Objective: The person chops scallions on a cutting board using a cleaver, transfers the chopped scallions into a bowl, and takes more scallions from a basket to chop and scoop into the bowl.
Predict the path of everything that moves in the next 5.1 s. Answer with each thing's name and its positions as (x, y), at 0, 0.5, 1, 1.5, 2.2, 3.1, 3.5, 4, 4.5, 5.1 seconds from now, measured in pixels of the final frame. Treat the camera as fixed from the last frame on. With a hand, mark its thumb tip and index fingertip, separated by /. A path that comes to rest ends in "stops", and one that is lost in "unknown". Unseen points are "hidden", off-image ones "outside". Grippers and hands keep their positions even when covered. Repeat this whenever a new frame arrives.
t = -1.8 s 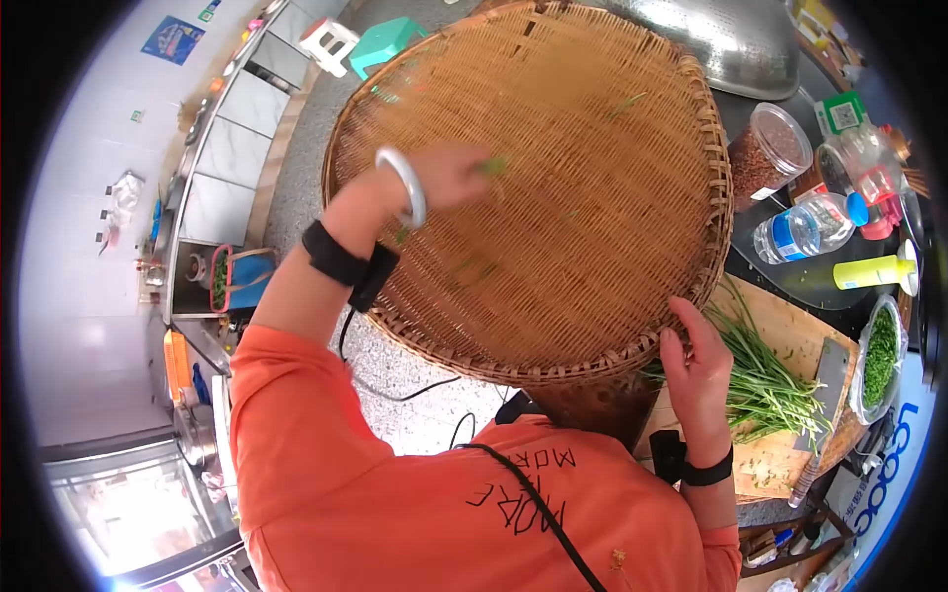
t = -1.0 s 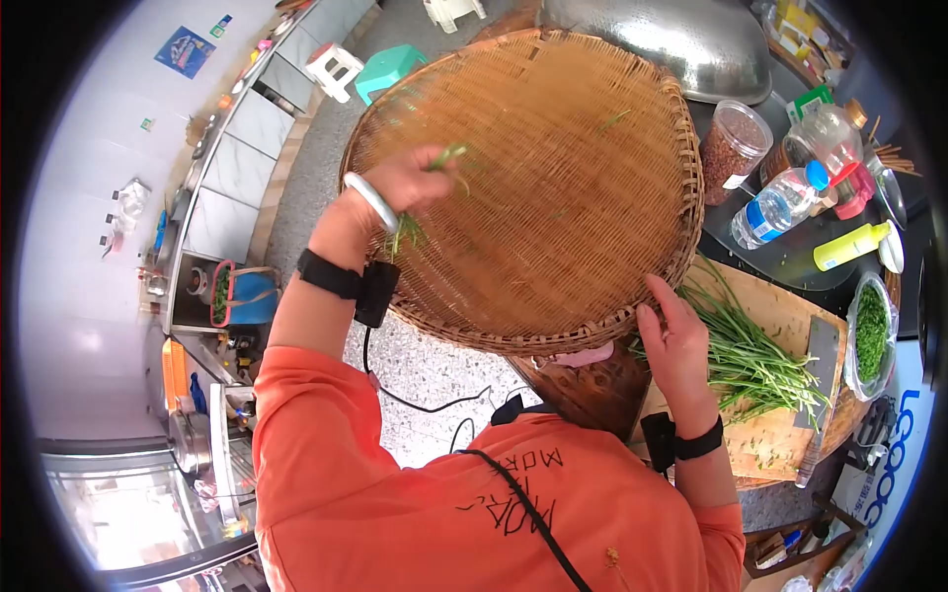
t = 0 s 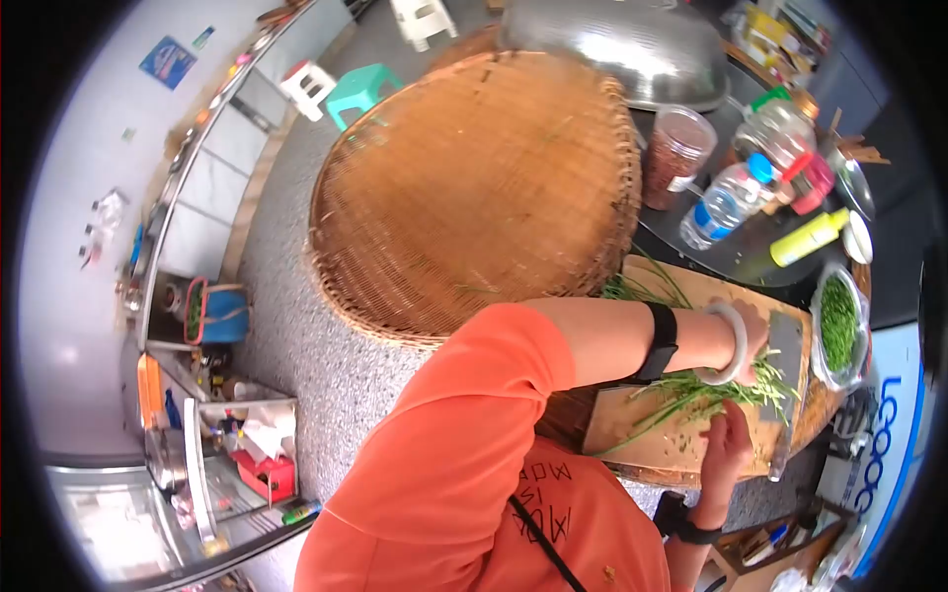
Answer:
steel cleaver: (784, 366) (784, 366) (784, 366) (784, 366) (784, 366) (784, 366) (784, 366) (781, 368) (851, 384) (778, 383)
large bunch of scallions: (696, 377) (696, 377) (696, 377) (696, 377) (696, 377) (696, 377) (696, 377) (679, 358) (681, 360) (665, 364)
left hand: (740, 364)/(740, 324) (455, 276)/(456, 266) (482, 186)/(485, 183) (544, 136)/(541, 131) (353, 242)/(355, 237) (412, 178)/(413, 179) (749, 340)/(742, 332) (723, 398)/(745, 358) (736, 413)/(747, 345) (733, 385)/(742, 363)
right hand: (719, 418)/(724, 401) (706, 388)/(708, 374) (695, 380)/(695, 366) (704, 392)/(706, 379) (684, 372)/(684, 358) (710, 406)/(715, 390) (774, 437)/(779, 423) (782, 431)/(791, 421) (833, 456)/(838, 449) (777, 438)/(779, 434)

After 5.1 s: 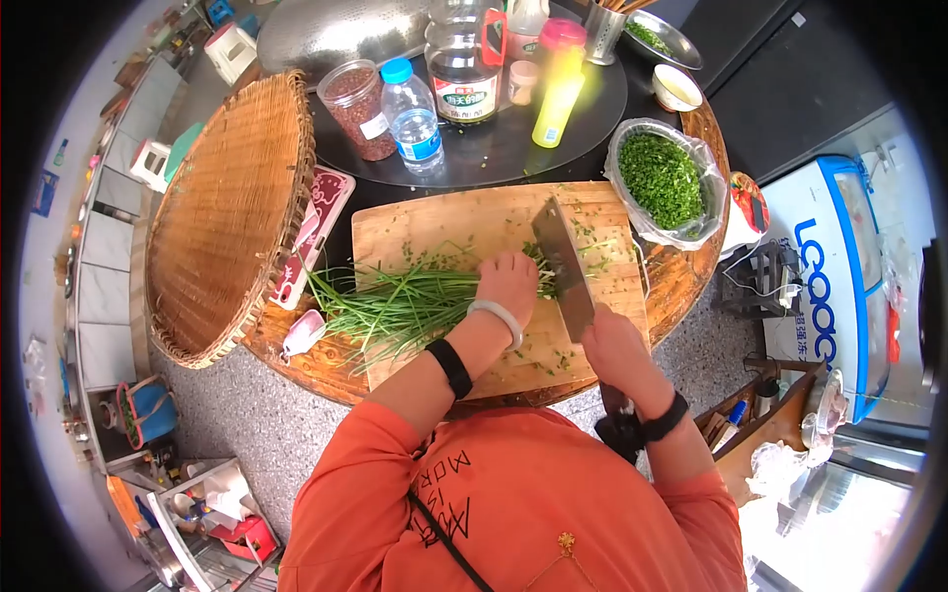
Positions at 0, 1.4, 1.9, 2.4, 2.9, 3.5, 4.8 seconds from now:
steel cleaver: (563, 266) (639, 265) (646, 256) (638, 263) (625, 249) (615, 245) (594, 235)
large bunch of scallions: (441, 296) (465, 283) (476, 288) (471, 284) stops
left hand: (521, 289)/(520, 262) (572, 292)/(564, 242) (603, 303)/(585, 227) (583, 270)/(572, 237) (580, 257)/(576, 251) stops
right hand: (590, 328)/(595, 322) (662, 331)/(665, 331) (660, 324)/(664, 325) (661, 336)/(664, 339) (651, 317)/(656, 320) (644, 304)/(651, 309) (622, 290)/(629, 292)

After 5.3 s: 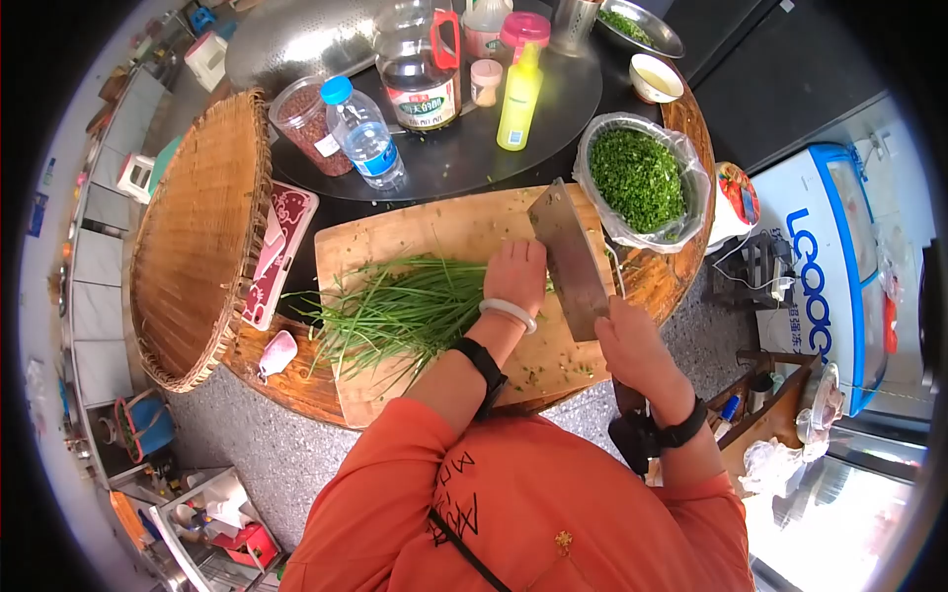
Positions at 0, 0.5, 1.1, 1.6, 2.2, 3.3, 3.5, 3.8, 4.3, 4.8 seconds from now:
steel cleaver: (569, 258) (562, 271) (548, 249) (550, 270) (531, 252) (525, 253) (566, 241) (603, 266) (591, 281) (529, 278)
large bunch of scallions: (436, 299) (427, 301) (426, 298) (428, 298) (415, 300) (414, 301) (407, 300) (405, 306) (415, 306) (416, 318)
left hand: (537, 266)/(535, 259) (530, 267)/(526, 264) (529, 268)/(526, 262) (526, 267)/(524, 264) (519, 271)/(515, 265) (511, 266)/(507, 262) (522, 289)/(504, 255) (495, 299)/(491, 252) (511, 305)/(493, 246) (499, 318)/(493, 276)
right hand: (599, 317)/(605, 320) (593, 336)/(603, 332) (577, 309)/(588, 307) (581, 331)/(590, 333) (567, 310)/(572, 312) (550, 311)/(562, 314) (590, 320)/(592, 322) (625, 343)/(629, 347) (619, 353)/(626, 355) (558, 331)/(569, 335)

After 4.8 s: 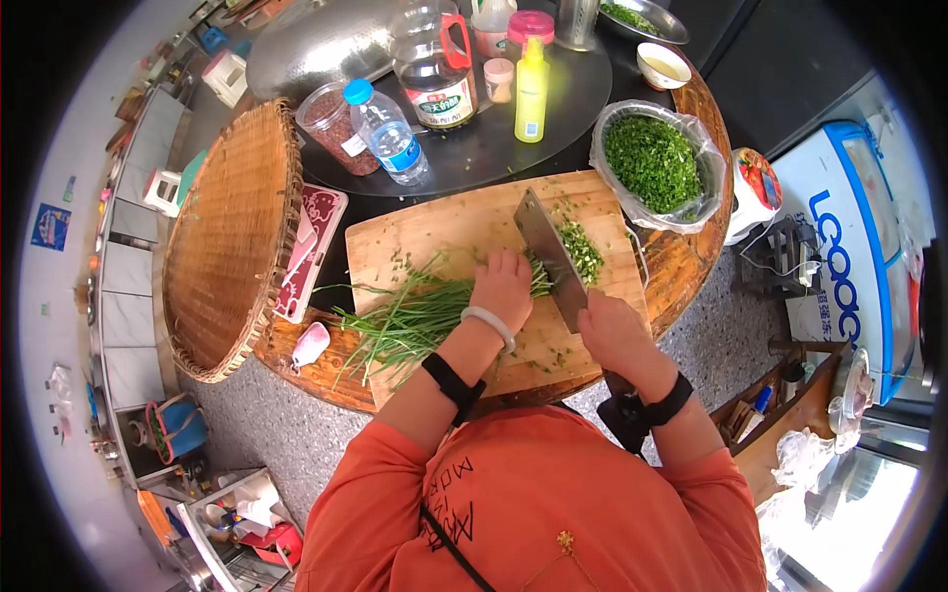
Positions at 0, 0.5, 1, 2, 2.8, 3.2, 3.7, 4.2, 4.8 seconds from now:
steel cleaver: (551, 258) (596, 243) (562, 259) (543, 236) (543, 239) (529, 241) (535, 255) (515, 240) (576, 234)
large bunch of scallions: (444, 303) (443, 290) (445, 297) (442, 292) (435, 293) (431, 298) (431, 298) (429, 299) (423, 306)
left hand: (526, 302)/(518, 261) (535, 277)/(524, 239) (531, 244)/(526, 247) (528, 251)/(525, 250) (517, 243)/(514, 242) (513, 252)/(510, 252) (511, 257)/(507, 255) (512, 255)/(509, 254) (504, 296)/(495, 248)
right hand: (581, 308)/(592, 313) (627, 319)/(638, 324) (599, 318)/(608, 315) (584, 292)/(594, 292) (576, 294)/(587, 289) (565, 296)/(577, 293) (573, 310)/(583, 310) (552, 290)/(561, 291) (610, 302)/(621, 305)

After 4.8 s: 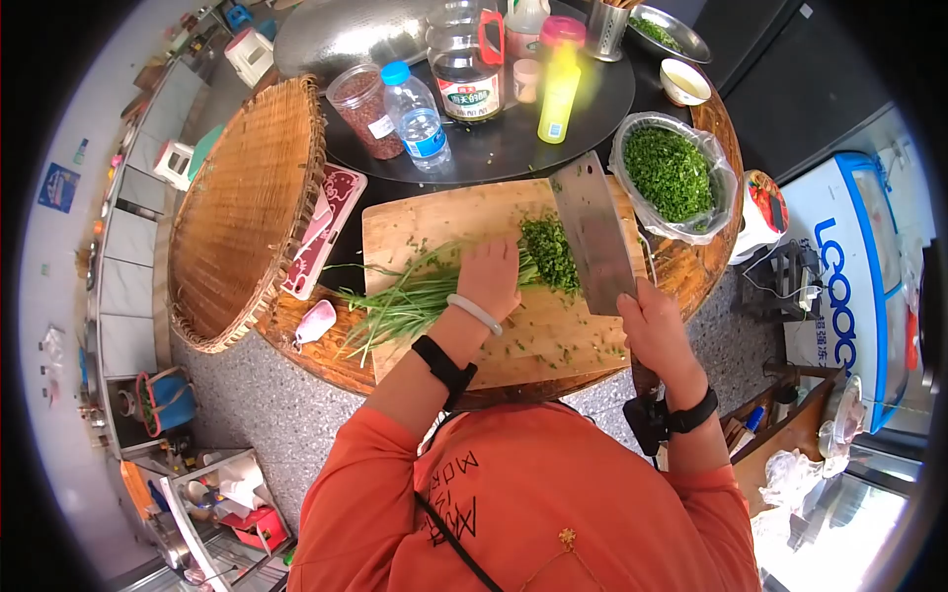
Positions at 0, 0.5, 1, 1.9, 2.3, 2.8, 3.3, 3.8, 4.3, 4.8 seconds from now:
steel cleaver: (594, 232) (564, 260) (563, 238) (543, 234) (538, 237) (542, 229) (547, 242) (535, 241) (525, 238) (530, 233)
left hand: (516, 289)/(512, 241) (538, 289)/(517, 241) (530, 280)/(521, 242) (531, 248)/(525, 247) (527, 248)/(524, 248) (526, 247)/(522, 244) (522, 251)/(521, 250) (520, 248)/(518, 247) (513, 250)/(509, 247) (508, 247)/(506, 245)
right hand: (623, 300)/(632, 304) (599, 321)/(609, 323) (595, 299)/(605, 302) (572, 290)/(587, 291) (574, 291)/(582, 290) (574, 285)/(587, 285) (583, 297)/(595, 299) (565, 292)/(577, 296) (559, 290)/(567, 290) (565, 280)/(577, 282)

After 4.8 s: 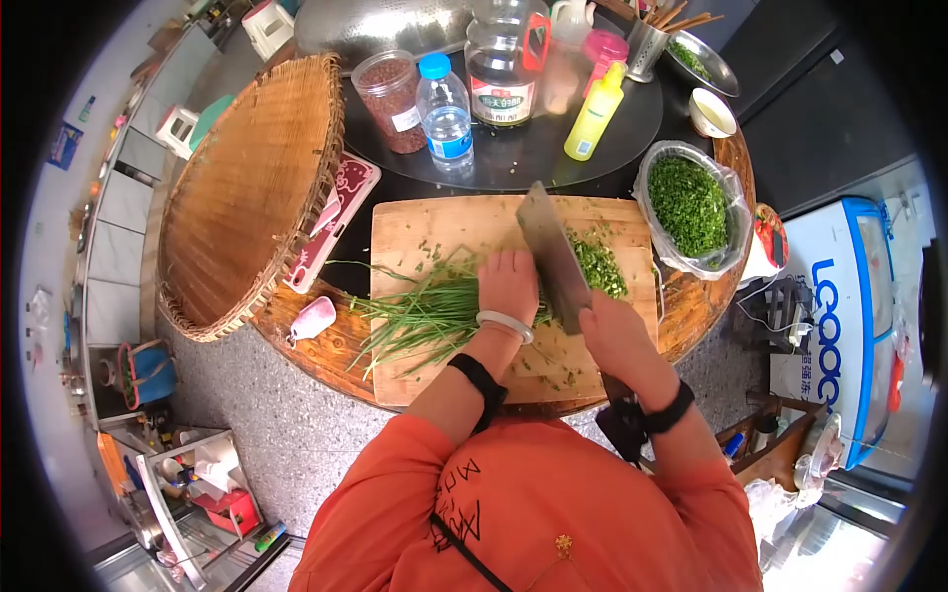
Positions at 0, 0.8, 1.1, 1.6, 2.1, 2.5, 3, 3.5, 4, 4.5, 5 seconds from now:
steel cleaver: (554, 256) (560, 246) (646, 250) (656, 274) (639, 274) (641, 282) (644, 288) (659, 295) (649, 278) (667, 307) (592, 282)
large bunch of scallions: (449, 303) (447, 301) (473, 308) (477, 305) (455, 301) (457, 306) (474, 308) stops
left hand: (525, 264)/(524, 262) (525, 266)/(521, 260) (541, 235)/(552, 222) (498, 264)/(505, 254) (519, 304)/(506, 249) (533, 310)/(499, 240) (532, 262)/(522, 255) (514, 234)/(511, 230) (436, 310)/(423, 309) (510, 234)/(528, 227) (450, 286)/(425, 251)
right hand: (585, 308)/(595, 311) (587, 300)/(591, 304) (656, 325)/(658, 337) (663, 344)/(667, 356) (656, 343)/(661, 354) (657, 349)/(665, 361) (662, 354)/(670, 366) (674, 359)/(679, 370) (668, 344)/(671, 355) (672, 373)/(673, 387) (622, 359)/(628, 369)

